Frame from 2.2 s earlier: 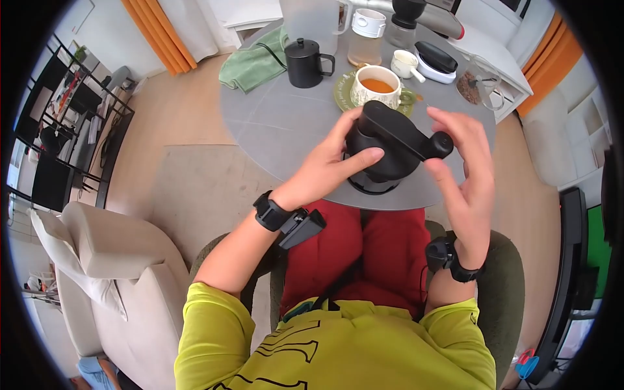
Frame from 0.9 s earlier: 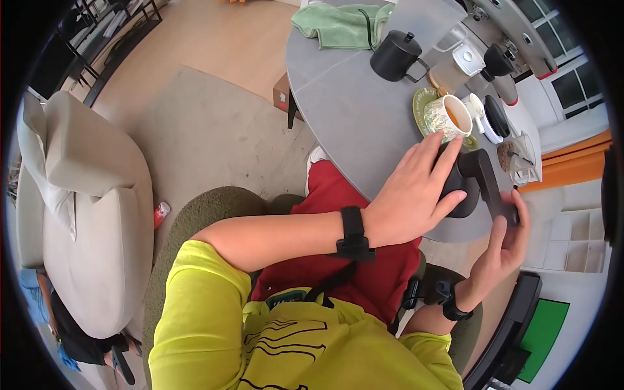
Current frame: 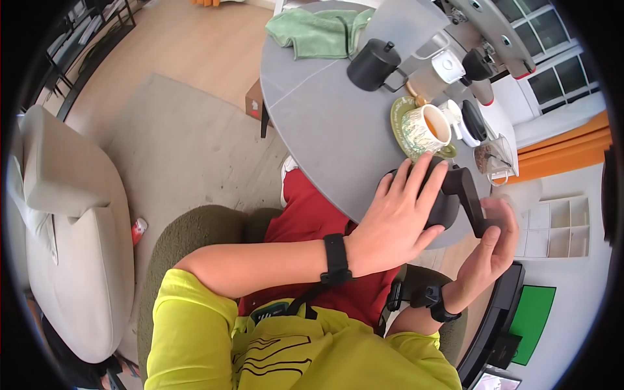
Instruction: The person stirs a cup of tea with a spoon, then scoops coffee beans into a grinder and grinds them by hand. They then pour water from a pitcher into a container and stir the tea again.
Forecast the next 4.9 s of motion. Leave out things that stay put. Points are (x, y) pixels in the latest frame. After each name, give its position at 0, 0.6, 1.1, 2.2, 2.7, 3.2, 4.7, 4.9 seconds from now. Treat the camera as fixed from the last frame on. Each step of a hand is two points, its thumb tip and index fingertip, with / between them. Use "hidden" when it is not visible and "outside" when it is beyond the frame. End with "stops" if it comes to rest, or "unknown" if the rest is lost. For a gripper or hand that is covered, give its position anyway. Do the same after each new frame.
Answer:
black grinder lid with crank handle: (441, 193) (453, 201) (443, 195) (469, 214) (471, 216) (459, 203) (470, 217) (468, 217)
dark translucent grinder bowl: (395, 187) (403, 199) (410, 210) (423, 225) (426, 225) (425, 222) (434, 234) (441, 241)
left hand: (436, 227)/(440, 163) (449, 228)/(463, 175) (400, 133)/(392, 130) (420, 216)/(433, 162) (432, 217)/(441, 163) (429, 212)/(437, 159) (446, 210)/(457, 174) (445, 206)/(457, 175)
right hand: (498, 225)/(502, 201) (493, 238)/(498, 213) (494, 237)/(499, 212) (491, 241)/(507, 221) (485, 236)/(501, 218) (486, 229)/(495, 212) (492, 247)/(506, 229) (463, 243)/(493, 206)

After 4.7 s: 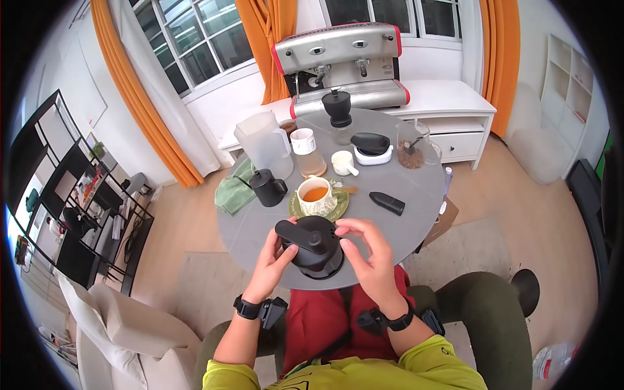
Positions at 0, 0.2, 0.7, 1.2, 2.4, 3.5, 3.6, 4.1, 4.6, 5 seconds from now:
black grinder lid with crank handle: (311, 240) (312, 240) (313, 240) (306, 237) (242, 217) (245, 211) stops
dark translucent grinder bowl: (320, 265) (320, 267) (318, 266) (319, 261) (311, 247) (311, 247) (311, 247) (318, 249) stops
left hand: (297, 248)/(294, 222) (298, 246)/(295, 222) (296, 243)/(295, 221) (287, 237)/(288, 221) (236, 214)/(229, 214) (246, 218)/(236, 203) (285, 240)/(286, 226) (306, 250)/(314, 241) (312, 246)/(311, 237) (313, 253)/(313, 242)
right hand: (342, 245)/(339, 223) (326, 258)/(337, 214) (313, 272)/(332, 215) (312, 271)/(332, 216) (312, 270)/(327, 217) stops

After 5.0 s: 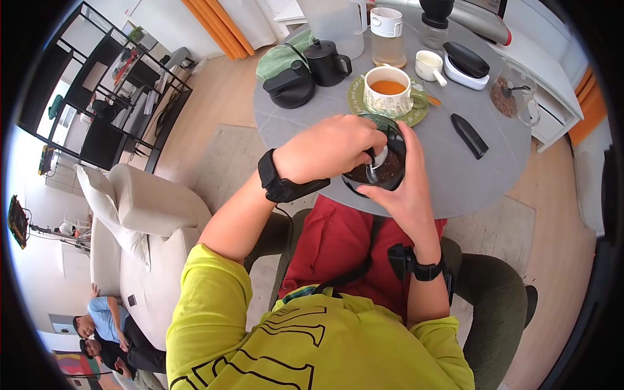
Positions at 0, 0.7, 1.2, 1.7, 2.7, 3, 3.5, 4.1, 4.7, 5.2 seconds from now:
dark translucent grinder bowl: (377, 159) (373, 159) (369, 155) (367, 154) (364, 150) (366, 146) (368, 151) (378, 148) (379, 142) (347, 156)
three-pronged metal grinder blade: (373, 163) (382, 156) (324, 95) (309, 114) (311, 107) stops
left hand: (369, 164)/(374, 149) (377, 142)/(373, 130) (306, 94)/(301, 82) (304, 105)/(300, 98) (332, 182)/(329, 109) (328, 187)/(330, 114) (302, 186)/(312, 105) unknown
right hand: (361, 188)/(404, 124) (361, 189)/(405, 124) (361, 186)/(402, 123) (361, 187)/(401, 123) (353, 191)/(404, 118) (352, 191)/(415, 113) (352, 207)/(426, 116) (362, 188)/(445, 121) (356, 186)/(434, 122) (330, 216)/(401, 121)

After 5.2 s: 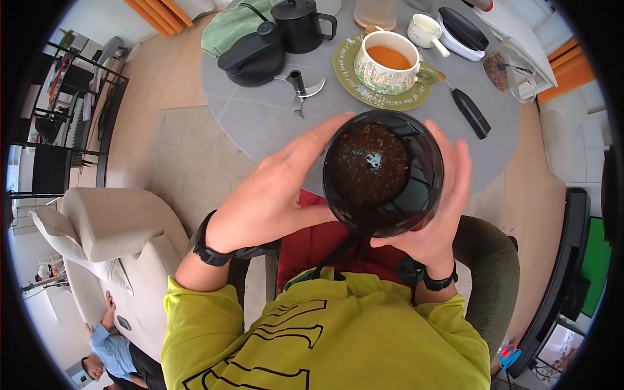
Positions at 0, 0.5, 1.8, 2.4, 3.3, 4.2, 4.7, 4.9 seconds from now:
dark translucent grinder bowl: (381, 173) (395, 156) (393, 156) (397, 155) (380, 149) (378, 138) (387, 139) (392, 139)
three-pronged metal grinder blade: (299, 87) (299, 87) (299, 87) (299, 87) (299, 87) (299, 76) (399, 143) (395, 149)
left hand: (338, 209)/(349, 117) (326, 201)/(335, 107) (290, 164)/(323, 106) (301, 174)/(331, 118) (274, 118)/(276, 86) (293, 77)/(290, 60) (377, 135)/(396, 117) (374, 144)/(393, 128)
right hand: (362, 248)/(456, 133) (364, 221)/(448, 127) (378, 218)/(463, 123) (371, 213)/(465, 125) (364, 205)/(436, 114) (364, 189)/(423, 108) stops

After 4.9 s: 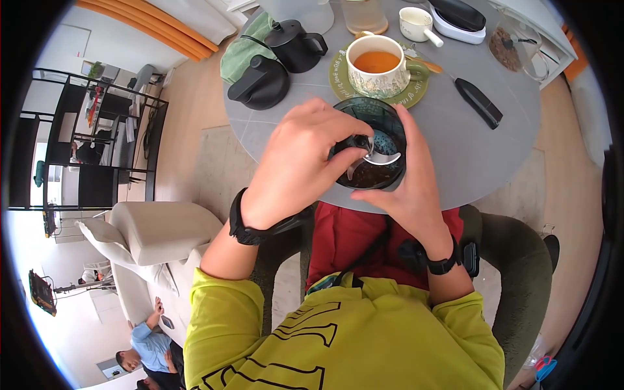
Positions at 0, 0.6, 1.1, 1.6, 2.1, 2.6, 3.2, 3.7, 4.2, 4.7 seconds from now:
black grinder lid with crank handle: (260, 84) (260, 84) (260, 84) (257, 84) (360, 132) (365, 138) stops
dark translucent grinder bowl: (371, 143) (370, 143) (360, 145) (361, 146) (382, 181) (384, 181) (387, 181) (387, 181) (390, 180) (392, 179)
left hand: (350, 152)/(364, 134) (354, 155)/(368, 132) (244, 102)/(225, 87) (248, 92)/(240, 80) (324, 153)/(324, 112) (335, 153)/(338, 117) (340, 154)/(342, 110) (332, 148)/(339, 108) (343, 161)/(330, 127) (332, 149)/(335, 117)

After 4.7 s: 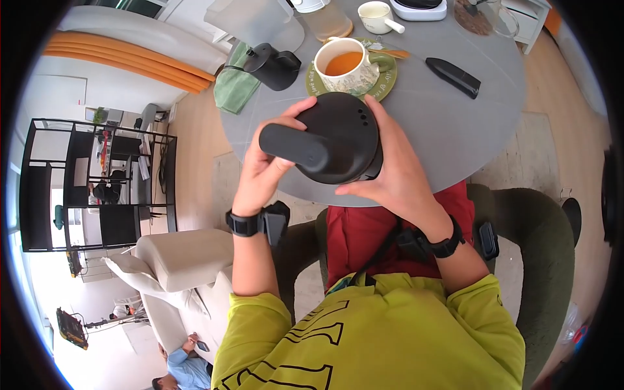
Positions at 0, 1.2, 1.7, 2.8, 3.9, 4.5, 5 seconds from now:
black grinder lid with crank handle: (331, 138) (325, 144) (320, 143) (299, 163) (302, 160) (303, 160) (309, 154)
dark translucent grinder bowl: (369, 171) (340, 186) (320, 188) (317, 201) stops
left hand: (301, 154)/(302, 124) (331, 193)/(298, 123) (330, 191)/(285, 127) (309, 188)/(281, 135) stops
right hand: (341, 189)/(373, 98) (344, 189)/(344, 98) (348, 176)/(340, 76) (342, 157)/(292, 124) (366, 149)/(312, 113) (357, 151)/(305, 120) (352, 145)/(294, 113)

